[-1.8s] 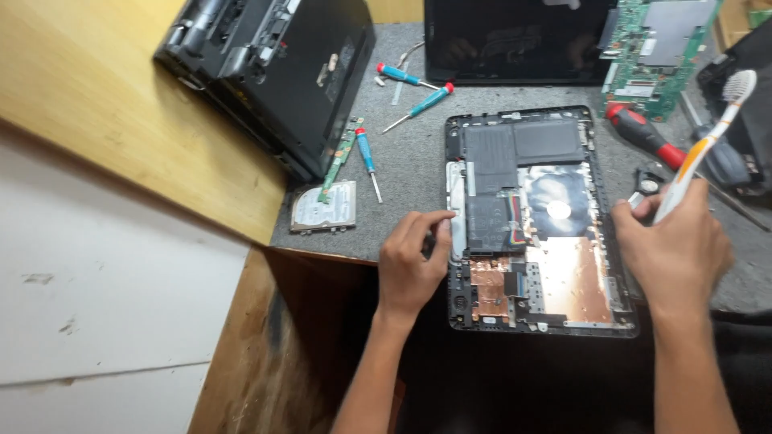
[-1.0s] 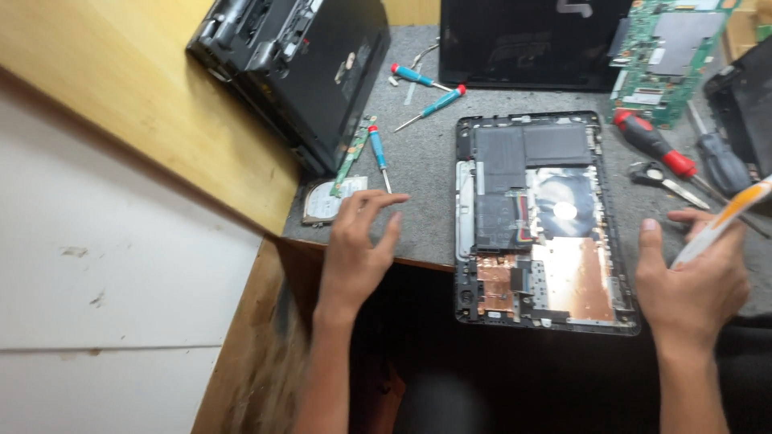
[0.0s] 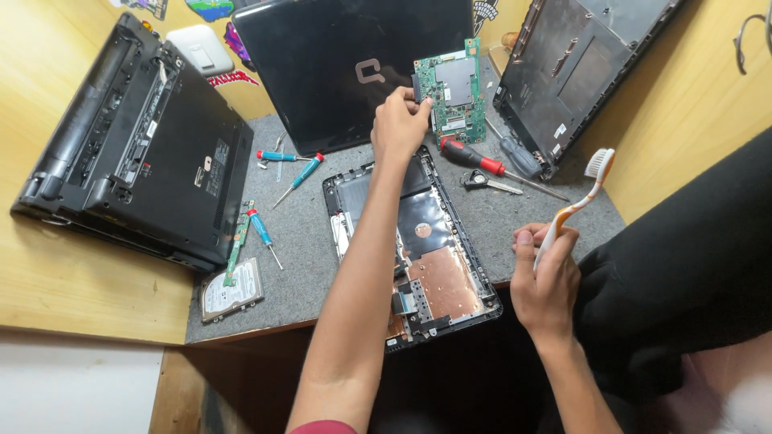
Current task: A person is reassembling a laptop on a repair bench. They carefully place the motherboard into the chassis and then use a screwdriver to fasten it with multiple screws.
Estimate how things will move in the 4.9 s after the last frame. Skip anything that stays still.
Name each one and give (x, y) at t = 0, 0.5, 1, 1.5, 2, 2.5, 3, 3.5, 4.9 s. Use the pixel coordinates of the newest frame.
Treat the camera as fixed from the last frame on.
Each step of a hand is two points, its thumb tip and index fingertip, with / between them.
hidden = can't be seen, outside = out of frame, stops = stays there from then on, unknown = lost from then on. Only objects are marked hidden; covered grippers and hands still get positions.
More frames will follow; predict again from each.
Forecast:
white and orange toothbrush: (569, 211) (572, 222) (615, 259) (607, 295) (589, 261) (582, 255) (581, 205) (546, 231) (525, 231)
green laptop motherboard: (451, 94) (401, 64) (459, 189) (415, 278) (456, 280) (416, 277) (487, 272) (463, 284) (457, 300)
left hand: (430, 100)/(420, 100) (364, 66)/(362, 63) (417, 197)/(416, 182) (377, 291)/(384, 262) (366, 319)/(385, 300) (420, 324)/(430, 300) (381, 275)/(401, 261) (401, 318)/(400, 296) (406, 349)/(404, 296)
right hand: (526, 235)/(537, 242) (522, 242)/(541, 246) (534, 295)/(555, 298) (481, 338)/(547, 316) (505, 306)/(548, 313) (494, 296)/(534, 301) (519, 250)/(556, 247) (506, 262)/(533, 260) (493, 269)/(513, 262)

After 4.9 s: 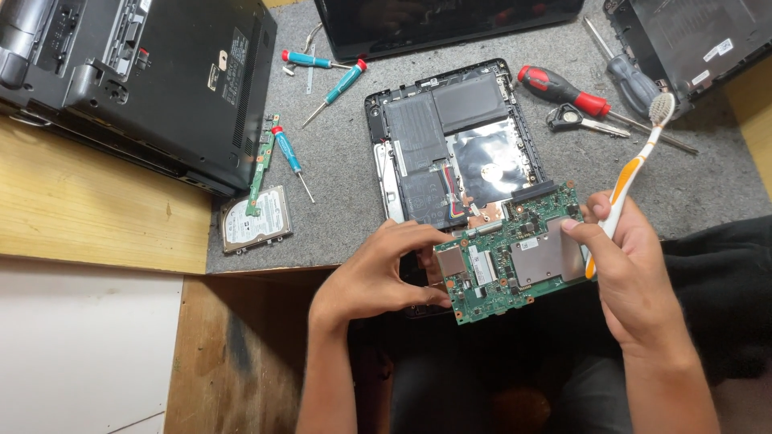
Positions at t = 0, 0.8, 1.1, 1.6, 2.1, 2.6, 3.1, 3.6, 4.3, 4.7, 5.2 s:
white and orange toothbrush: (626, 181) (625, 178) (624, 177) (637, 174) (637, 170) (620, 171) (630, 171) (630, 172) (627, 170) stops
left hand: (451, 306)/(456, 247) (435, 262)/(416, 243) (453, 253)/(420, 237) (455, 254)/(449, 244) (443, 287)/(441, 262) (455, 279)/(435, 235) (451, 275)/(427, 234) (451, 277)/(426, 227) (452, 277)/(391, 185) (460, 272)/(410, 188) (444, 268)/(402, 183)

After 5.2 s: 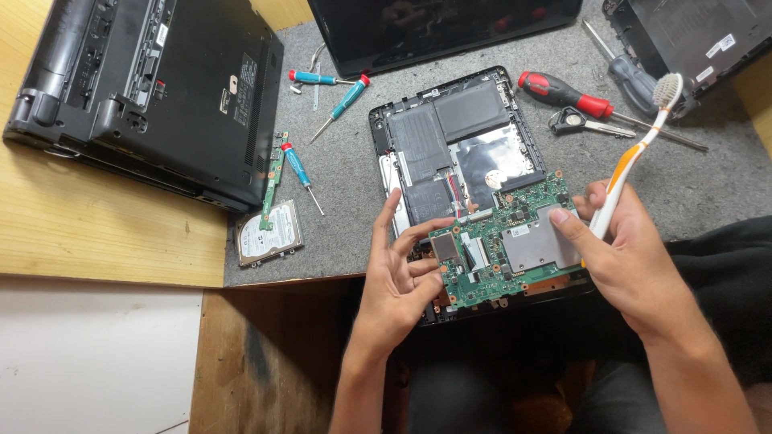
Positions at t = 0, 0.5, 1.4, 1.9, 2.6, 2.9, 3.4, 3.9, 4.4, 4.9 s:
white and orange toothbrush: (626, 163) (629, 156) (637, 157) (636, 160) (626, 172) (626, 173) (635, 179) (679, 203) (691, 201) (680, 201)
green laptop motherboard: (509, 244) (510, 245) (515, 248) (509, 245) (492, 251) (491, 250) (497, 257) (497, 250) (520, 228) (514, 229)
left hand: (440, 271)/(397, 189) (465, 266)/(475, 236) (462, 245)/(463, 248) (454, 256)/(452, 234) (450, 268)/(450, 264) (466, 290)/(450, 239) (467, 282)/(458, 250) (477, 298)/(461, 239) (543, 290)/(543, 221) (523, 282)/(544, 221)
right hand: (558, 215)/(588, 207) (553, 217)/(582, 204) (560, 218)/(593, 201) (551, 214)/(589, 204) (545, 225)/(581, 217) (536, 227)/(580, 218) (556, 234)/(602, 230) (571, 268)/(624, 252) (605, 264)/(629, 249) (604, 266)/(625, 250)

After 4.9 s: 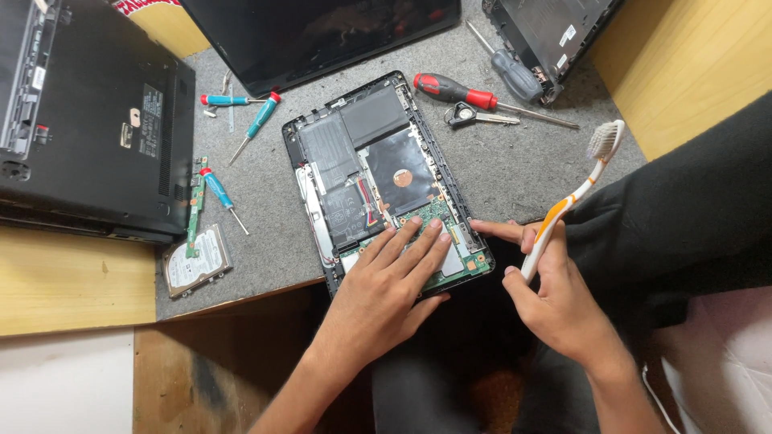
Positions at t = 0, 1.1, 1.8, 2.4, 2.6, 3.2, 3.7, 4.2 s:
white and orange toothbrush: (561, 207) (514, 140) (451, 56) (457, 62) stops
green laptop motherboard: (422, 251) (411, 272) stops
black-headed key: (475, 116) (475, 116) (475, 116) (466, 118) (440, 97) outside hidden hidden
large red and black screwdriver: (481, 99) (481, 99) (481, 99) (481, 99) (481, 99) (481, 99) (487, 104) (650, 51)
left hand: (443, 298)/(449, 239) (306, 51)/(322, 64) (339, 79)/(342, 91) (340, 78)/(344, 92) (340, 77)/(345, 92) (344, 82)/(342, 101) (346, 82)/(345, 100) (348, 83)/(352, 95)
right hand: (512, 273)/(525, 257) (511, 188)/(524, 179) (475, 64)/(464, 46) (450, 131)/(442, 110) (425, 91)/(418, 70) outside (432, 111)/(443, 82) (620, 35)/(681, 2)

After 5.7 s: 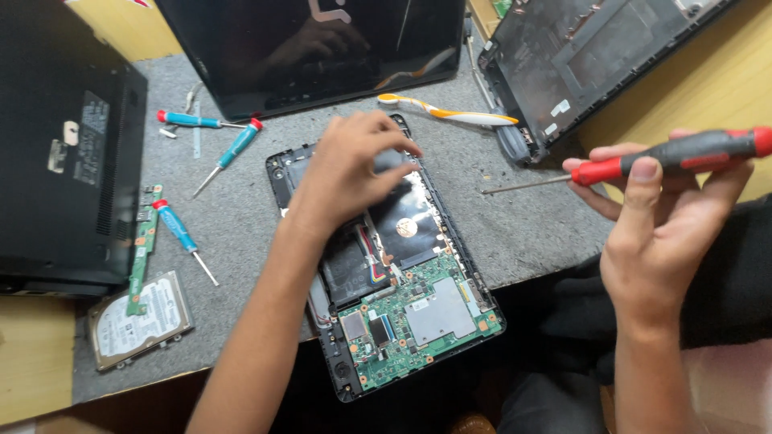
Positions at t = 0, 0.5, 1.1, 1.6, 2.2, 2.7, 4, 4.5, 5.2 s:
large red and black screwdriver: (609, 170) (573, 188) (535, 192) (575, 189) (563, 188) (572, 193) (565, 193) (564, 194) (560, 186)
tiny screw: (485, 193) (450, 193) (440, 195) (466, 184) (456, 191) stops
left hand: (418, 172)/(417, 159) (433, 201)/(442, 190) (442, 196)/(439, 196) (440, 196)/(451, 183) (456, 203)/(451, 197) (455, 204)/(447, 198) (457, 203)/(449, 204) (454, 200)/(441, 204) (454, 200)/(437, 205)
right hand: (648, 155)/(680, 149) (616, 181)/(641, 174) (596, 180)/(623, 171) (639, 184)/(665, 172) (623, 183)/(647, 172) (630, 187)/(654, 177) (626, 189)/(652, 181) (629, 184)/(657, 175) (629, 179)/(658, 166)

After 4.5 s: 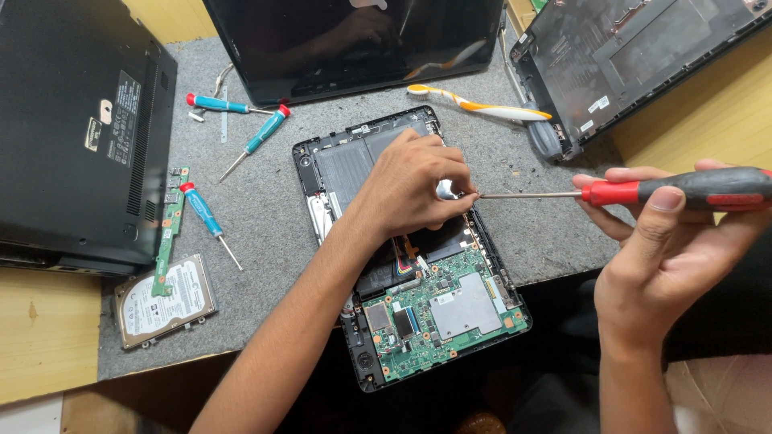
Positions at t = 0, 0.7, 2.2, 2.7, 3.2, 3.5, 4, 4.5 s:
large red and black screwdriver: (616, 194) (617, 186) (631, 222) (607, 225) (599, 227) (592, 224) (501, 182) (494, 176)
tiny screw: (479, 195) (479, 189) (493, 236) (484, 243) (483, 245) (485, 244) hidden hidden
left hand: (475, 197)/(461, 200) (475, 196)/(457, 201) (476, 193)/(480, 181) (474, 191)/(481, 180) (473, 190)/(481, 180) (474, 187)/(481, 182) (443, 119)/(473, 66) (520, 134)/(535, 106)
right hand: (672, 186)/(702, 178) (672, 181)/(704, 168) (670, 203)/(712, 194) (629, 211)/(679, 205) (624, 210)/(676, 207) (615, 209)/(667, 201) (474, 209)/(512, 150) (461, 193)/(495, 133)

